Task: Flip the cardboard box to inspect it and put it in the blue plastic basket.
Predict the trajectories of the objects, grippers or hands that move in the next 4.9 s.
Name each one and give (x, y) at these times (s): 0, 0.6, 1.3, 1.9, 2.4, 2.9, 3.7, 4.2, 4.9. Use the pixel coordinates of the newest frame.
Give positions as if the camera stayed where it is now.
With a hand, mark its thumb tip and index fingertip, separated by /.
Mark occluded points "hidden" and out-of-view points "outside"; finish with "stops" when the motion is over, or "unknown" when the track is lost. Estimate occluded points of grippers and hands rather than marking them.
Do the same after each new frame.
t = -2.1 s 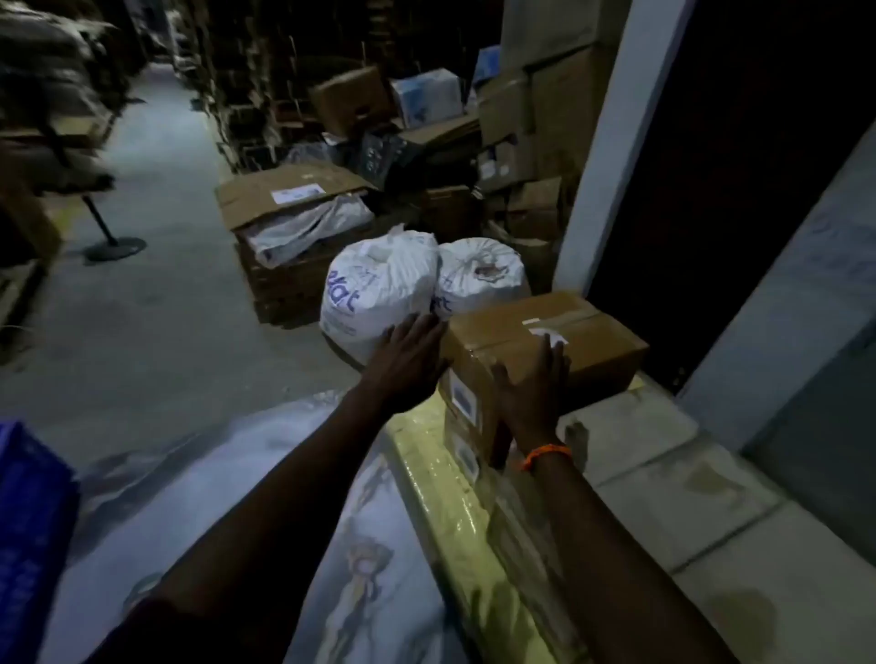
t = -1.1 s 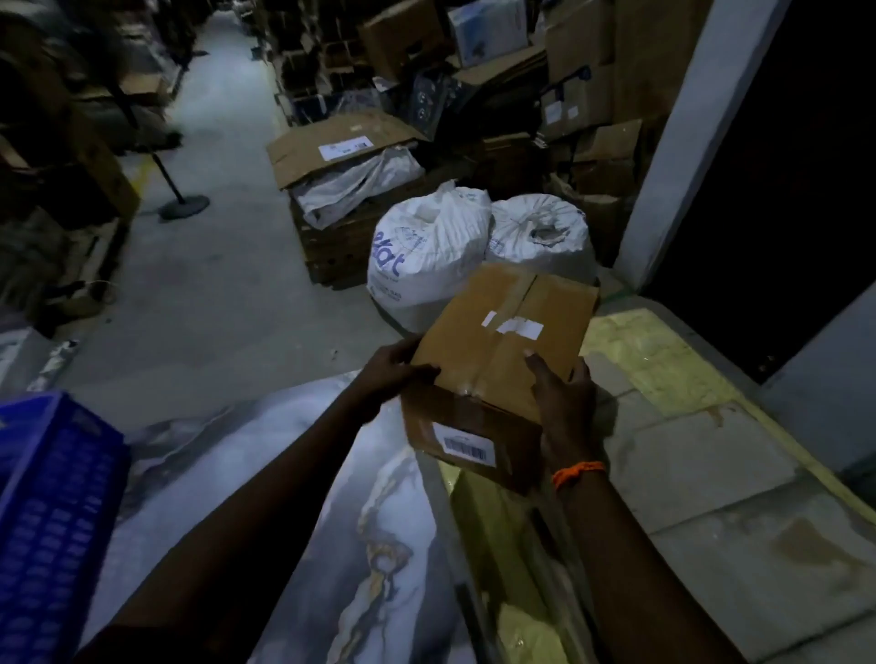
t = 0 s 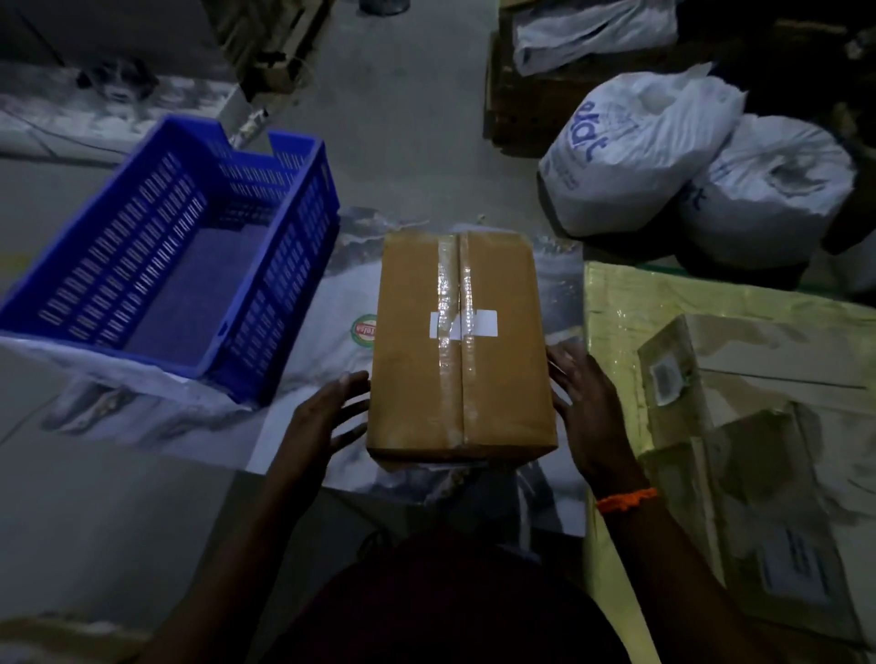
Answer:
brown taped cardboard box: (461, 349) (463, 355) (466, 291) (475, 287) (476, 295) (474, 297) (457, 301) (448, 342) (452, 358)
left hand: (352, 376)/(369, 376) (366, 243)/(387, 266) (310, 159)/(376, 182) (327, 255)/(374, 259) (329, 205)/(377, 219) (370, 142)/(400, 186) (312, 244)/(363, 250) (299, 368)/(364, 378) (319, 362)/(361, 370)
right hand: (570, 350)/(553, 344) (564, 238)/(530, 259) (625, 161)/(562, 176) (637, 280)/(585, 273) (588, 234)/(574, 237) (595, 139)/(550, 194) (605, 250)/(547, 265) (586, 369)/(533, 374) (583, 360)/(540, 367)

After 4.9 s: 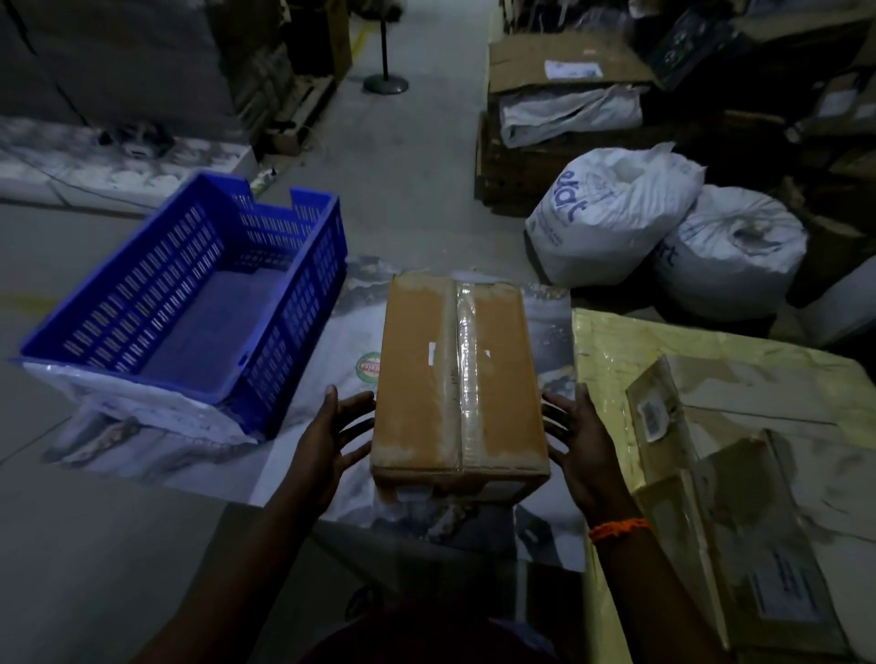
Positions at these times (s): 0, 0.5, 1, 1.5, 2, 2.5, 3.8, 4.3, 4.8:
brown taped cardboard box: (458, 386) (458, 388) (466, 361) (486, 358) (491, 391) (408, 377) (477, 414) (480, 413) (472, 364)
left hand: (337, 386)/(374, 397) (361, 290)/(386, 307) (368, 242)/(407, 261) (372, 294)/(398, 286) (412, 385)/(394, 348) (472, 383)/(465, 340) (396, 407)/(371, 373) (387, 324)/(395, 344) (342, 299)/(362, 307)
right hand: (577, 388)/(538, 396) (541, 285)/(515, 312) (565, 243)/(522, 267) (648, 319)/(586, 314) (607, 413)/(593, 395) (514, 386)/(505, 369) (574, 399)/(594, 387) (586, 340)/(570, 361) (626, 332)/(596, 335)

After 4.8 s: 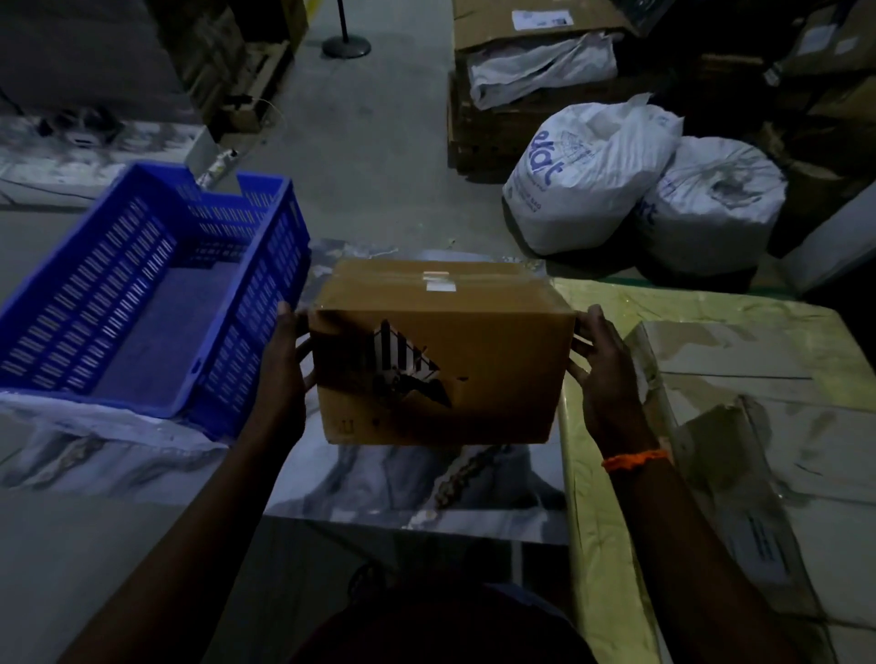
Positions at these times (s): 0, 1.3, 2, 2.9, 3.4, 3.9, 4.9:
brown taped cardboard box: (439, 355) (448, 385) (444, 344) (452, 364) (452, 364) (452, 364) (454, 335)
left hand: (284, 302)/(314, 304) (322, 279)/(348, 309) (300, 343)/(322, 342) (432, 344)/(425, 306) (433, 349)/(425, 306) (412, 353)/(403, 307) (388, 308)/(324, 246)
right hand: (595, 310)/(566, 315) (570, 280)/(534, 314) (601, 352)/(567, 362) (445, 335)/(457, 296) (446, 339)/(457, 299) (474, 343)/(487, 298) (552, 270)/(572, 266)

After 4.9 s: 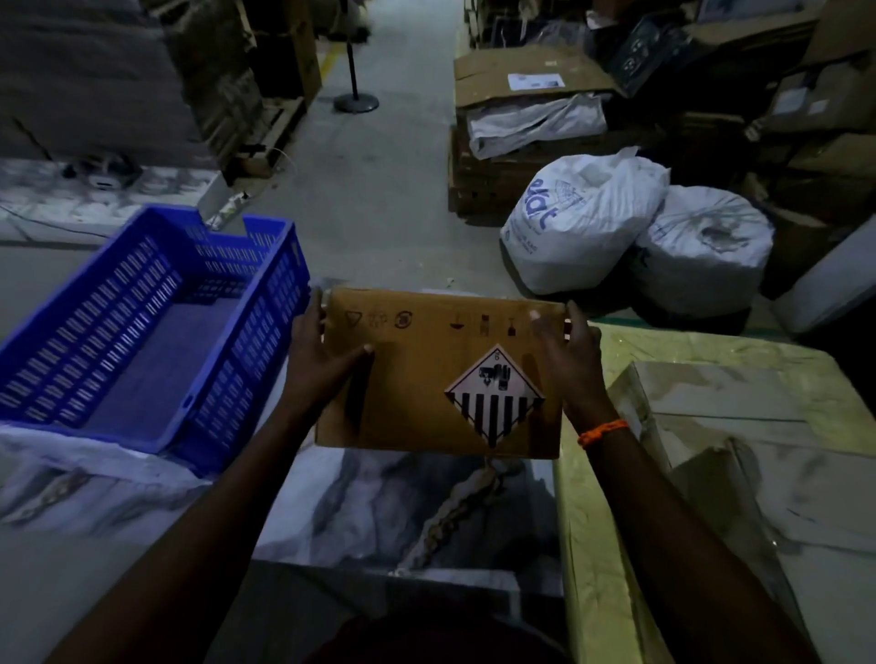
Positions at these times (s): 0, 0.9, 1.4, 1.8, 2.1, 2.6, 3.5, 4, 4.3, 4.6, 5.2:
brown taped cardboard box: (442, 372) (434, 442) (436, 442) (436, 442) (436, 442) (436, 442) (441, 408) (439, 379) (442, 405) stops
left hand: (377, 345)/(318, 286) (348, 522)/(317, 467) (408, 439)/(400, 392) (415, 432)/(410, 379) (412, 447)/(407, 397) (408, 458)/(404, 409) (347, 320)/(366, 338) (324, 372)/(333, 370) (310, 412)/(321, 408) (347, 397)/(336, 381) (381, 387)/(366, 354)
right hand: (536, 310)/(558, 307) (540, 476)/(558, 446) (449, 422)/(475, 377) (443, 421)/(470, 371) (445, 439)/(466, 390) (450, 458)/(470, 406) (558, 330)/(531, 345) (580, 378)/(552, 381) (597, 409)/(564, 411) (536, 399)/(553, 388) (502, 394)/(527, 368)

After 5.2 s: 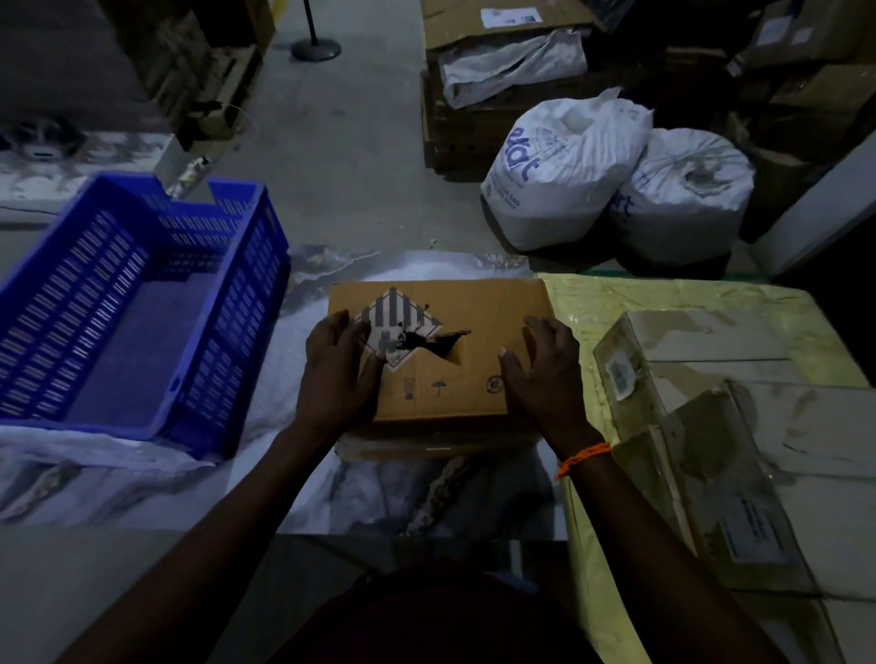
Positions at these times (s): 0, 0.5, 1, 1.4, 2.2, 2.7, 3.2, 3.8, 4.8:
brown taped cardboard box: (439, 368) (441, 368) (447, 374) (461, 365) (366, 347) (445, 355) (443, 354) (443, 354) (443, 315)
left hand: (379, 355)/(360, 323) (389, 355)/(372, 313) (394, 373)/(373, 329) (407, 373)/(383, 329) (348, 317)/(311, 263) (390, 339)/(357, 287) (430, 325)/(421, 277) (438, 362)/(430, 310) (365, 297)/(361, 246)
right hand: (503, 354)/(527, 325) (483, 352)/(497, 311) (514, 363)/(567, 344) (559, 336)/(562, 335) (438, 313)/(472, 292) (469, 319)/(512, 268) (443, 317)/(455, 266) (467, 352)/(486, 292) (527, 221)/(512, 236)

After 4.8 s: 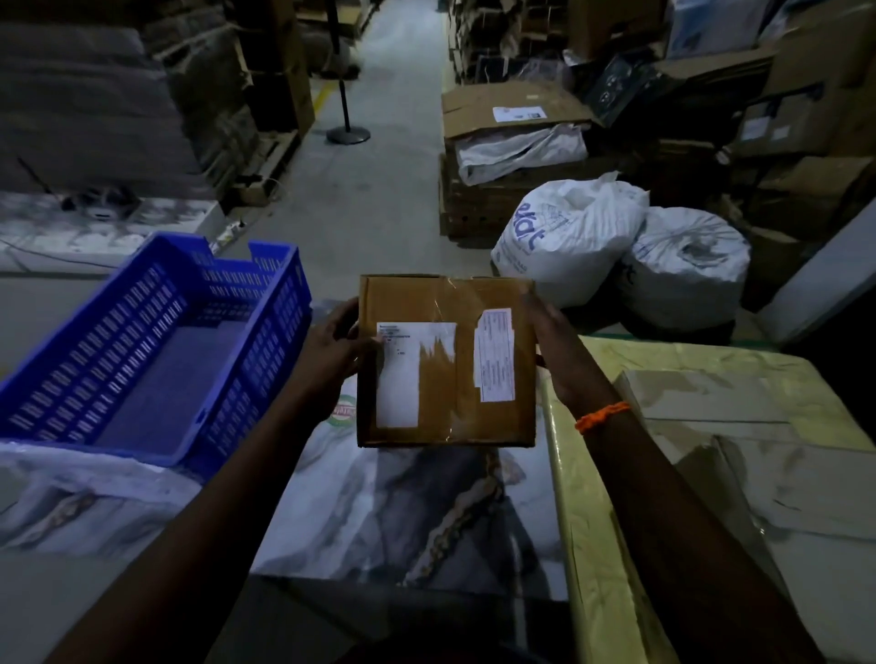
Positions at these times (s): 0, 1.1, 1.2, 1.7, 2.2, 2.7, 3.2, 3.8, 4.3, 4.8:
brown taped cardboard box: (446, 361) (447, 414) (446, 414) (449, 405) (458, 336) (451, 360) stops
left hand: (378, 343)/(377, 300) (350, 322)/(382, 344) (358, 303)/(387, 327) (368, 278)/(396, 308) (353, 253)/(387, 270) (333, 321)/(369, 343) (454, 300)/(445, 274) (452, 311)/(447, 285) (436, 356)/(432, 322) (428, 349)/(385, 306)
right hand: (519, 282)/(509, 296) (538, 307)/(514, 336) (534, 287)/(510, 321) (529, 274)/(499, 310) (570, 250)/(530, 270) (564, 324)/(530, 336) (458, 299)/(474, 270) (458, 305)/(472, 276) (467, 355)/(479, 318) (506, 353)/(543, 318)

